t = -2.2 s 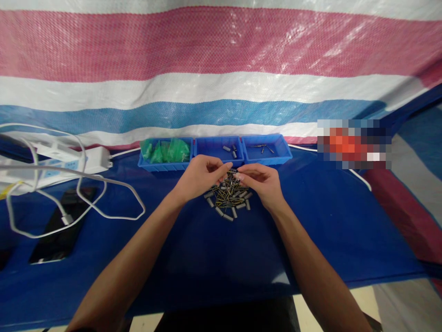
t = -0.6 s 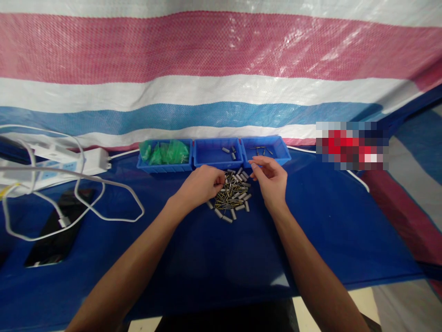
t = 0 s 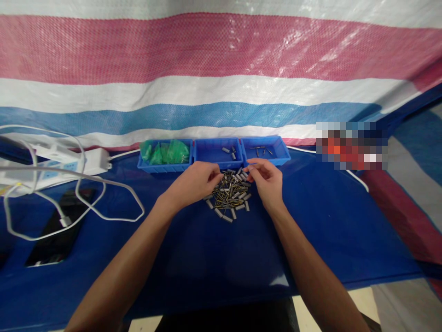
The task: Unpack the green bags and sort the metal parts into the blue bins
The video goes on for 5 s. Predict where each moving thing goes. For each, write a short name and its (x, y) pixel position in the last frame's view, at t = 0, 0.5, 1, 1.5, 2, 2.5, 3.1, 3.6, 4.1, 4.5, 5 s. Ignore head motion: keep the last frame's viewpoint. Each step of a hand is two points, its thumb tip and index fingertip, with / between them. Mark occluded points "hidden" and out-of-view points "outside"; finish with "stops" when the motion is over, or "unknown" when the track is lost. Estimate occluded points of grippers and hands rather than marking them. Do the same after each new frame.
thin dark metal screw: (221, 173) (231, 170) (234, 172) (256, 158) hidden hidden hidden hidden hidden hidden hidden
thin dark metal screw: hidden hidden hidden hidden (225, 179) (231, 172) (234, 172) (235, 173) (259, 156) hidden hidden
left hand: (223, 176)/(218, 184) (232, 170)/(229, 172) (230, 175)/(229, 175) (222, 185)/(225, 187) (220, 184)/(222, 188) (232, 177)/(232, 178) (236, 169)/(224, 186) (237, 174)/(227, 187) (226, 183)/(232, 181) (221, 183)/(225, 186) (220, 180)/(228, 180)
right hand: (248, 166)/(248, 163) (240, 177)/(238, 168) (239, 175)/(238, 171) (256, 163)/(258, 157) (256, 163)/(256, 162) (244, 171)/(243, 167) (237, 178)/(237, 172) (237, 178)/(236, 174) (262, 159)/(264, 156) (257, 161)/(258, 157) (256, 162)/(256, 160)

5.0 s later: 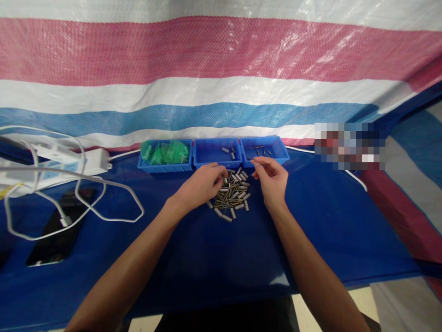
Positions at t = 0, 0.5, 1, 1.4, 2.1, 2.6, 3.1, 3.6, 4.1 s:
thin dark metal screw: (225, 175) (230, 165) (232, 169) (235, 172) (236, 171) hidden hidden hidden hidden
left hand: (220, 179)/(228, 180) (231, 169)/(231, 165) (233, 170)/(232, 167) (236, 177)/(235, 176) (227, 171)/(225, 179) (218, 184)/(224, 183) (219, 183)/(224, 181) stops
right hand: (255, 161)/(255, 160) (239, 173)/(237, 169) (234, 180)/(235, 174) (237, 174)/(237, 171) (239, 172)/(239, 169) (254, 161)/(255, 157) (253, 163)/(251, 160) stops

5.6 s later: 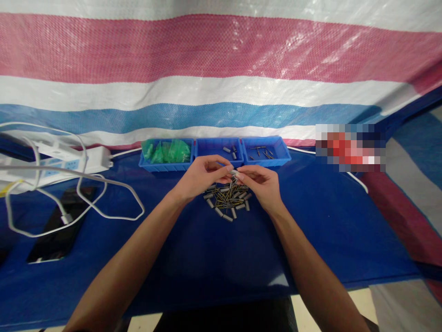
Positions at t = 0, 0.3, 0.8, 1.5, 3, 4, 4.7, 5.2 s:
silver metal cylinder: (233, 172) (229, 165) (218, 150) stops
silver metal cylinder: hidden hidden hidden hidden (231, 174) (232, 174) (211, 154) (211, 154)
left hand: (237, 169)/(233, 170) (230, 167)/(229, 164) (223, 172)/(228, 173) (213, 180)/(220, 179) (227, 173)/(231, 173) (235, 171)/(233, 172) (214, 177)/(219, 175) (203, 186)/(213, 185)

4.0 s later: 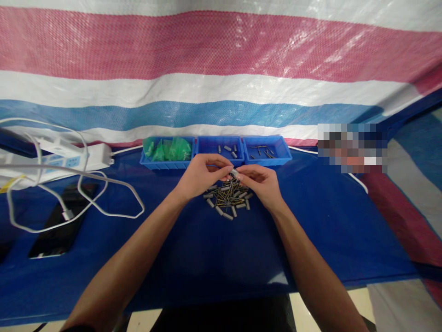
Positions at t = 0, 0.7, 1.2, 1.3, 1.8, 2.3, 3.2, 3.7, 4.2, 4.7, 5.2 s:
silver metal cylinder: (233, 172) (213, 151) stops
silver metal cylinder: hidden hidden hidden hidden (211, 176) (228, 172) (227, 168) (218, 151) (216, 157) stops
left hand: (236, 169)/(234, 170) (215, 176)/(220, 174) (204, 185)/(214, 183) (205, 185)/(213, 185) (213, 180)/(222, 176) (231, 174)/(235, 170) (234, 166)/(227, 167) (221, 156)/(221, 153) (224, 179)/(231, 178) (216, 177)/(223, 178) unknown
right hand: (237, 178)/(237, 171) (239, 172)/(238, 171) (239, 172)/(237, 171) (239, 172)/(237, 171) (239, 172)/(237, 172) (238, 172)/(236, 171) (235, 179)/(236, 173) (240, 172)/(238, 171) (245, 168)/(243, 168) stops

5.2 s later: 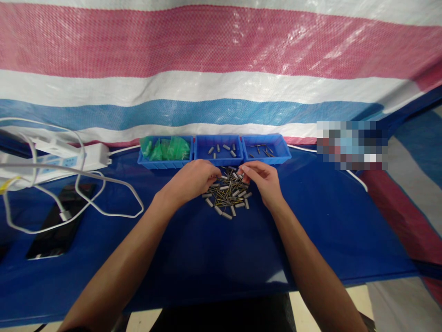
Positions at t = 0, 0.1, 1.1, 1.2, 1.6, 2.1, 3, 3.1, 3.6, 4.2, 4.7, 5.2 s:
thin dark metal screw: hidden (220, 176) (234, 170) (234, 170) (244, 160) hidden hidden hidden hidden hidden hidden hidden
thin dark metal screw: hidden hidden hidden hidden hidden hidden hidden hidden (233, 171) (231, 170) (232, 179) (228, 180)
right hand: (242, 168)/(240, 169) (242, 168)/(240, 168) (239, 173)/(239, 169) (239, 173)/(239, 169) (248, 164)/(250, 160) (256, 160)/(257, 153) (253, 161)/(253, 158) (253, 161)/(253, 158) (245, 166)/(244, 163) (235, 175)/(235, 169) (236, 186)/(237, 180) (231, 184)/(234, 179)

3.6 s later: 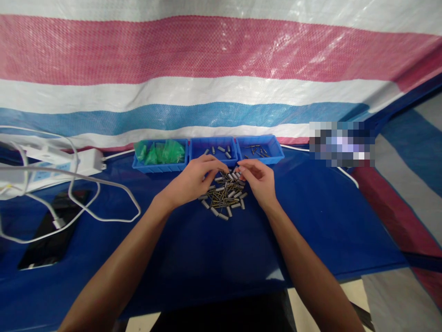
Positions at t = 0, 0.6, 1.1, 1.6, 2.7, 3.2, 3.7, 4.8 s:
thin dark metal screw: (227, 172) (225, 172) (226, 181) (222, 182) hidden hidden hidden hidden
thin dark metal screw: hidden hidden hidden hidden hidden hidden (225, 176) (243, 167)
left hand: (217, 170)/(228, 173) (222, 175)/(228, 166) (221, 182)/(230, 175) (220, 182)/(225, 171) (211, 179)/(218, 179) (215, 179)/(215, 181) (218, 177)/(218, 178) (208, 180)/(214, 180)
right hand: (239, 167)/(238, 165) (229, 177)/(229, 171) (230, 187)/(232, 182) (225, 186)/(229, 181) (249, 163)/(247, 159) (248, 164)/(245, 161) (231, 180)/(228, 175) (243, 170)/(242, 166)

